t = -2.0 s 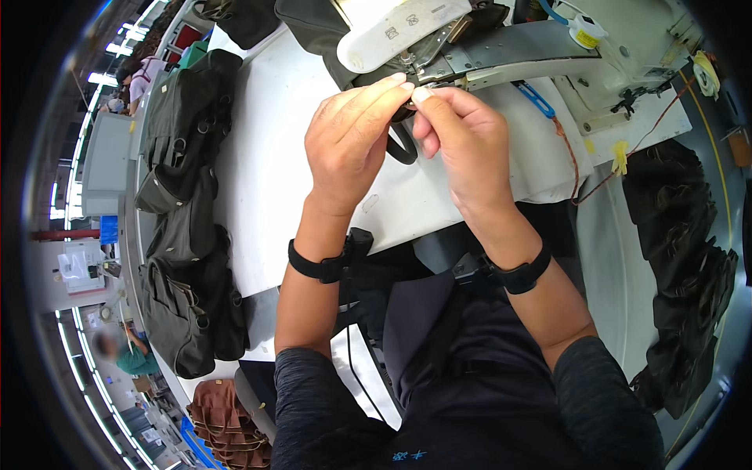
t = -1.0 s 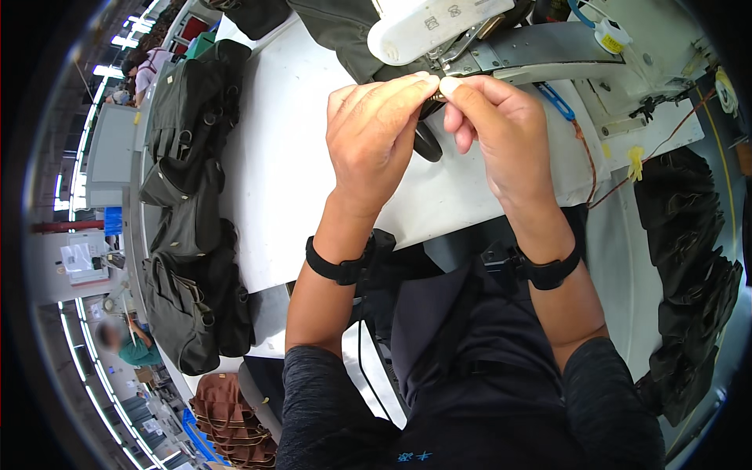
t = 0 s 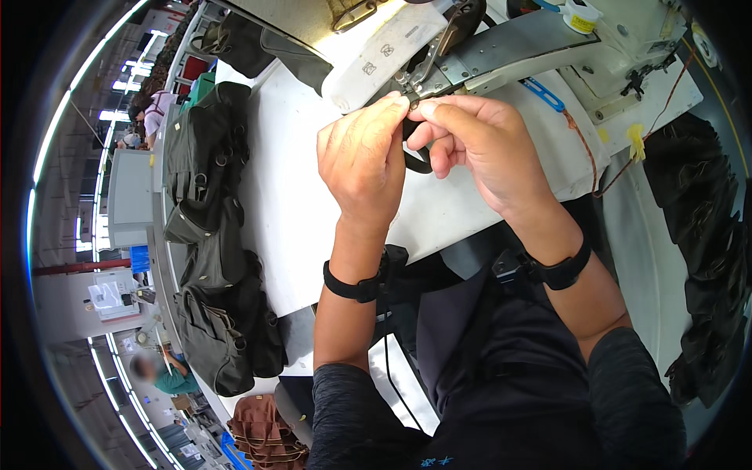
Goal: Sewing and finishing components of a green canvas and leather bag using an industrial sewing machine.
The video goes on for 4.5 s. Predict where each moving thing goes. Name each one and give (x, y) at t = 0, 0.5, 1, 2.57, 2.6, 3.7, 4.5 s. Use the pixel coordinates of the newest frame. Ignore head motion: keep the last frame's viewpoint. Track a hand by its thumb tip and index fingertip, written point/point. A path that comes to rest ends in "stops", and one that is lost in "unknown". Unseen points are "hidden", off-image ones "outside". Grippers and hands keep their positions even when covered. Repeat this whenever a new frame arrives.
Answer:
green canvas bag with handles and zipper: (309, 68) (311, 64) (307, 65) (402, 131) (401, 133) (420, 127) (419, 127)
blue thread snips: (542, 92) (542, 92) (542, 92) (542, 92) (542, 92) (530, 91) (484, 117)
left hand: (397, 116)/(402, 104) (397, 111)/(401, 101) (394, 108)/(398, 100) (390, 106)/(387, 98) (390, 107)/(387, 99) (397, 97)/(392, 99) (396, 99)/(392, 96)
right hand: (435, 103)/(411, 114) (435, 105)/(414, 116) (447, 58)/(441, 64) (427, 122)/(414, 138) (423, 127)/(409, 145) (538, 98)/(537, 92) (466, 136)/(473, 108)

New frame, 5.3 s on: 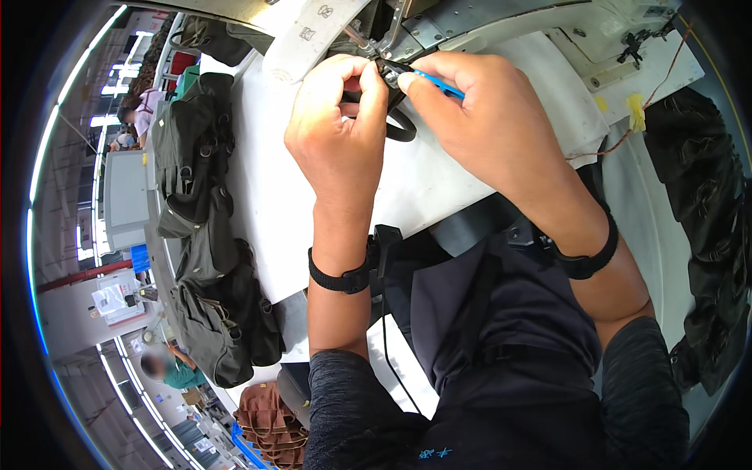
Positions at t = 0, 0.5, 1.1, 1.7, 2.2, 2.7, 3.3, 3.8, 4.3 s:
green canvas bag with handles and zipper: (394, 103) (263, 39) (268, 44) (269, 43) (271, 47) (268, 42) (275, 50) (268, 55) (275, 55)
blue thread snips: (432, 81) (422, 82) (442, 94) (441, 96) (533, 90) (509, 68) stops
left hand: (373, 71)/(367, 67) (377, 84)/(371, 67) (377, 85)/(376, 70) (362, 88)/(373, 68) (369, 81)/(371, 70) (360, 82)/(369, 72) (364, 85)/(369, 71) stops
right hand: (415, 81)/(441, 102) (402, 77)/(424, 87) (413, 90)/(420, 87) (413, 87)/(415, 87) (524, 95)/(529, 80) (522, 77)/(519, 60) (506, 65)/(503, 46) stops

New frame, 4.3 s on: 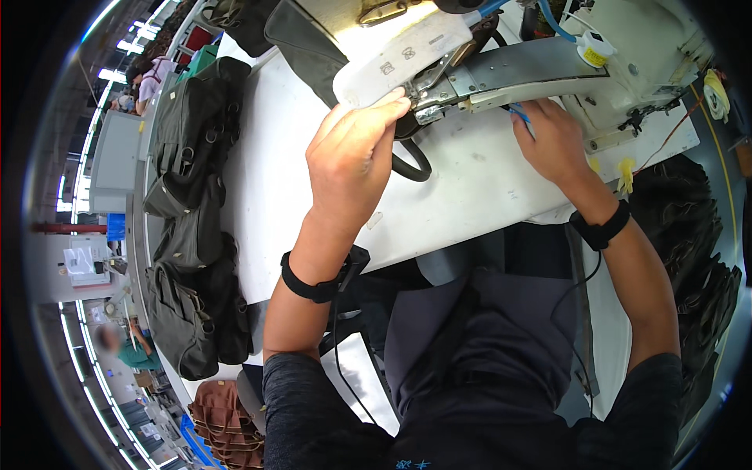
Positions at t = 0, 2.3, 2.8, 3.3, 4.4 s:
green canvas bag with handles and zipper: (317, 61) (315, 72) (400, 131) (385, 92) (338, 113)
left hand: (392, 115)/(402, 107) (393, 111)/(401, 101) (382, 110)/(390, 101) (381, 154)/(371, 76) (360, 166)/(350, 96)

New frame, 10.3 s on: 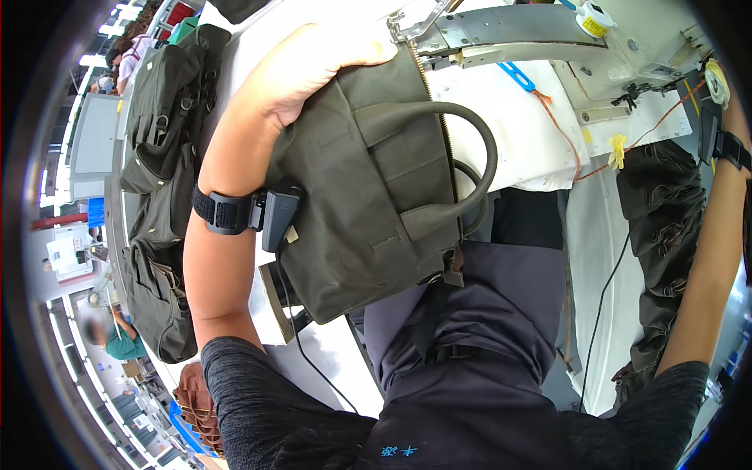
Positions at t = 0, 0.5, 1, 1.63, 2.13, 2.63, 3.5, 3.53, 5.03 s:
green canvas bag with handles and zipper: (367, 182) (375, 183) (365, 185) (372, 189) (380, 186) (383, 204) (384, 203) (391, 202) (389, 196)
left hand: (372, 50)/(380, 37) (362, 56)/(369, 48) (369, 56)/(365, 47) (368, 54)/(372, 51) (375, 54)/(382, 51) (401, 76)/(380, 77) (391, 68)/(380, 83) (409, 73)/(393, 91) (414, 76)/(412, 61)

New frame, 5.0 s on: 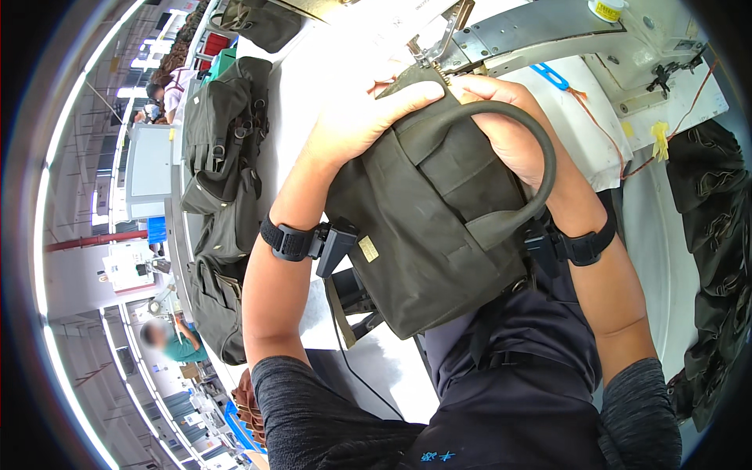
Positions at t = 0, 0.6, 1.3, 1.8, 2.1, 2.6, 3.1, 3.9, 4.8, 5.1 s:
green canvas bag with handles and zipper: (429, 211) (429, 216) (424, 207) (423, 202) (418, 200) (411, 201) (441, 206) (401, 245) (412, 214) (408, 213)
left hand: (437, 96)/(435, 81) (427, 64)/(421, 79) (415, 80)/(412, 54) (416, 74)/(414, 74) (424, 90)/(420, 67) (414, 87)/(410, 42) (387, 190)/(384, 143) (478, 245)/(478, 242) (482, 241)/(487, 248) (491, 243)/(499, 249)
right hand: (451, 101)/(445, 110) (446, 109)/(434, 105) (453, 104)/(440, 99) (460, 102)/(450, 102) (463, 111)/(450, 103) (458, 100)/(443, 93) (497, 163)/(481, 174) (510, 220)/(508, 240) (500, 221)/(502, 243) (513, 218)/(514, 243)

